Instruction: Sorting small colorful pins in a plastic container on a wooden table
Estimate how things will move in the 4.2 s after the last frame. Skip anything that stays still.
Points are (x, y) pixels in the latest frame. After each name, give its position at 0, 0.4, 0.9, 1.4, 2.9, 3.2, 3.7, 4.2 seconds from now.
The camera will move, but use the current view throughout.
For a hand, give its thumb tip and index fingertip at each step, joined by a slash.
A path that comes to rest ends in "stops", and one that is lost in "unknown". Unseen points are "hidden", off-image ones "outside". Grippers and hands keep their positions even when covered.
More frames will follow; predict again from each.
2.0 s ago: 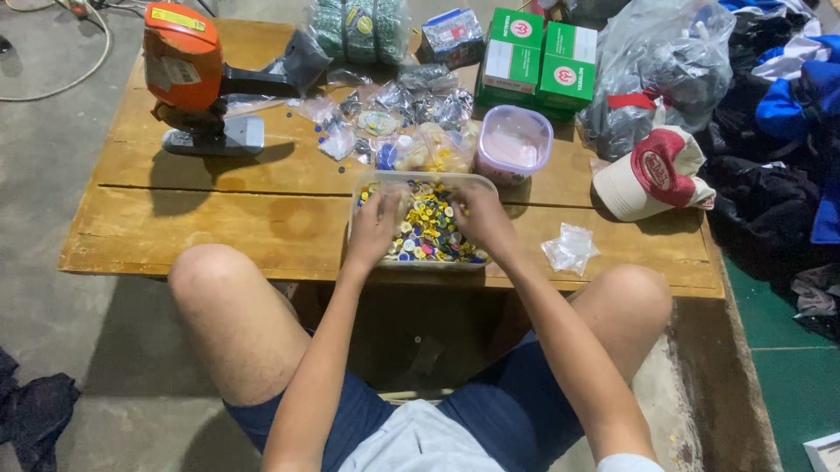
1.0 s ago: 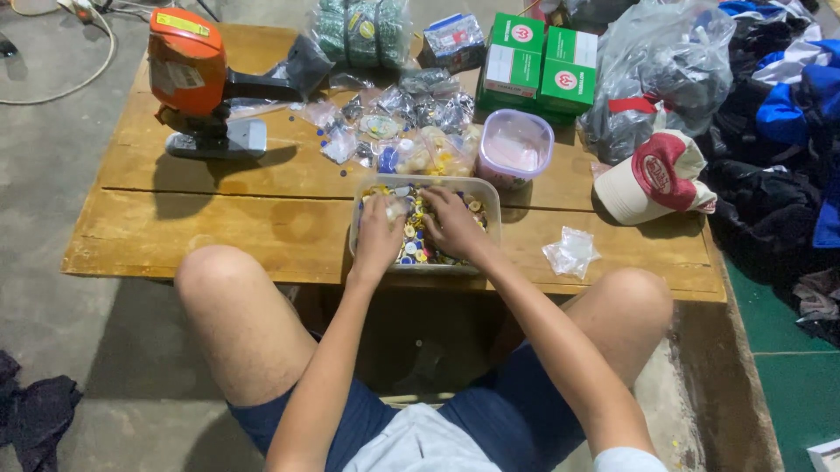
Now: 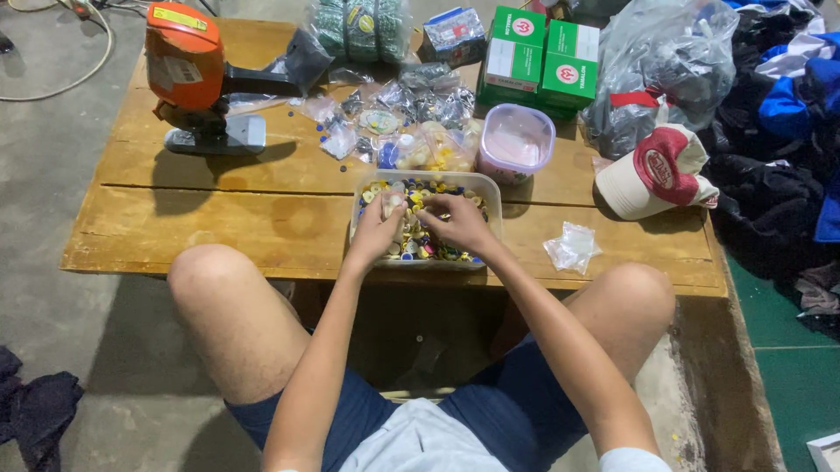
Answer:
small clear bag of whitish buttons: (392, 201) (396, 201) (391, 203) (400, 222) (402, 215) (407, 212) (397, 209) (399, 214)
left hand: (406, 207)/(407, 198) (411, 206)/(409, 197) (403, 208)/(406, 189) (406, 233)/(398, 219) (408, 227)/(409, 213) (415, 222)/(420, 207) (414, 210)/(417, 201) (415, 214)/(416, 207)
right hand: (420, 213)/(423, 200) (429, 213)/(428, 200) (429, 215)/(417, 192) (442, 219)/(442, 208) (431, 218)/(444, 216) (411, 227)/(432, 216) (426, 220)/(422, 203) (428, 217)/(425, 197)

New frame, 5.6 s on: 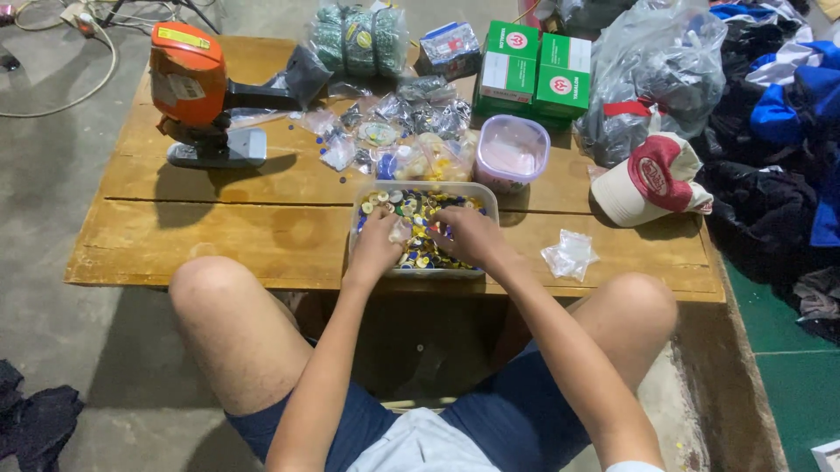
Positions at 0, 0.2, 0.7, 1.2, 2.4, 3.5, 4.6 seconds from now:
left hand: (402, 244)/(403, 227) (399, 239)/(400, 225) (395, 244)/(411, 220) (393, 241)/(405, 210) (401, 239)/(406, 222) (397, 226)/(393, 229) (413, 263)/(408, 248)
right hand: (433, 234)/(433, 228) (422, 230)/(416, 220) (452, 209)/(454, 209) (440, 212)/(441, 208) (435, 231)/(432, 228) (423, 249)/(414, 240) (426, 265)/(425, 261)

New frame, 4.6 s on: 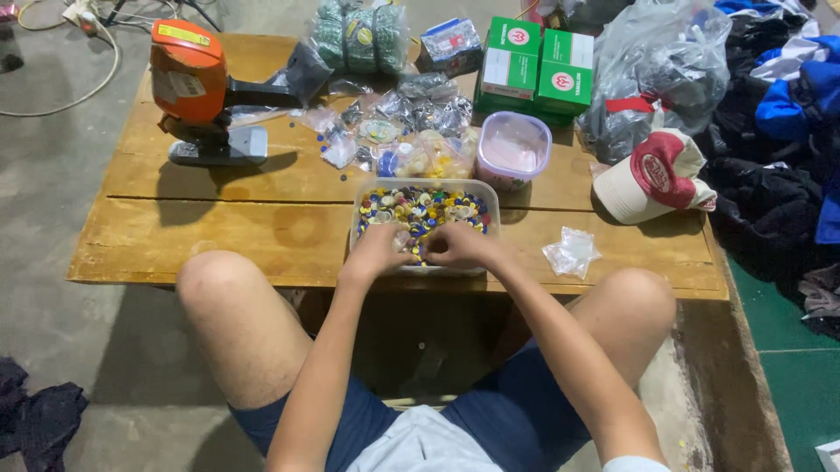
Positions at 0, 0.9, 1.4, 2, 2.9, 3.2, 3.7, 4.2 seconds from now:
small clear bag of whitish buttons: (400, 240) (398, 227) (394, 222) (410, 225) (402, 126) (403, 152) stops
left hand: (413, 258)/(408, 243) (413, 236)/(408, 227) (419, 219)/(415, 216) (426, 246)/(422, 220) (398, 192)/(391, 188) (403, 203)/(396, 195) (431, 235)/(415, 209) (427, 218)/(414, 204)
right hand: (426, 260)/(425, 257) (435, 231)/(432, 224) (432, 211)/(429, 204) (417, 225)/(417, 224) (411, 121)/(418, 115) (406, 149)/(417, 150) (492, 147)/(500, 155) (528, 111)/(524, 116)

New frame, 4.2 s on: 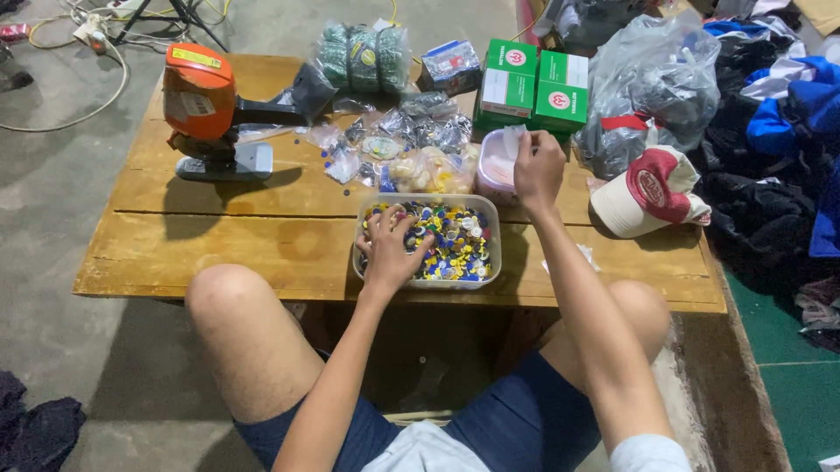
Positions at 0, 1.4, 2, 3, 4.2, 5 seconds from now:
small empty clear plastic bag: (512, 142) (418, 236) (421, 231) (413, 240) (398, 230) (403, 233)
left hand: (430, 236)/(417, 223) (424, 231)/(423, 224) (426, 241)/(427, 203) (424, 253)/(422, 223) (421, 237)/(414, 220) (420, 240)/(412, 227)
right hand: (526, 134)/(523, 139) (420, 240)/(423, 232) (434, 231)/(431, 224) (424, 234)/(419, 222) (443, 214)/(443, 205) (434, 238)/(429, 230)

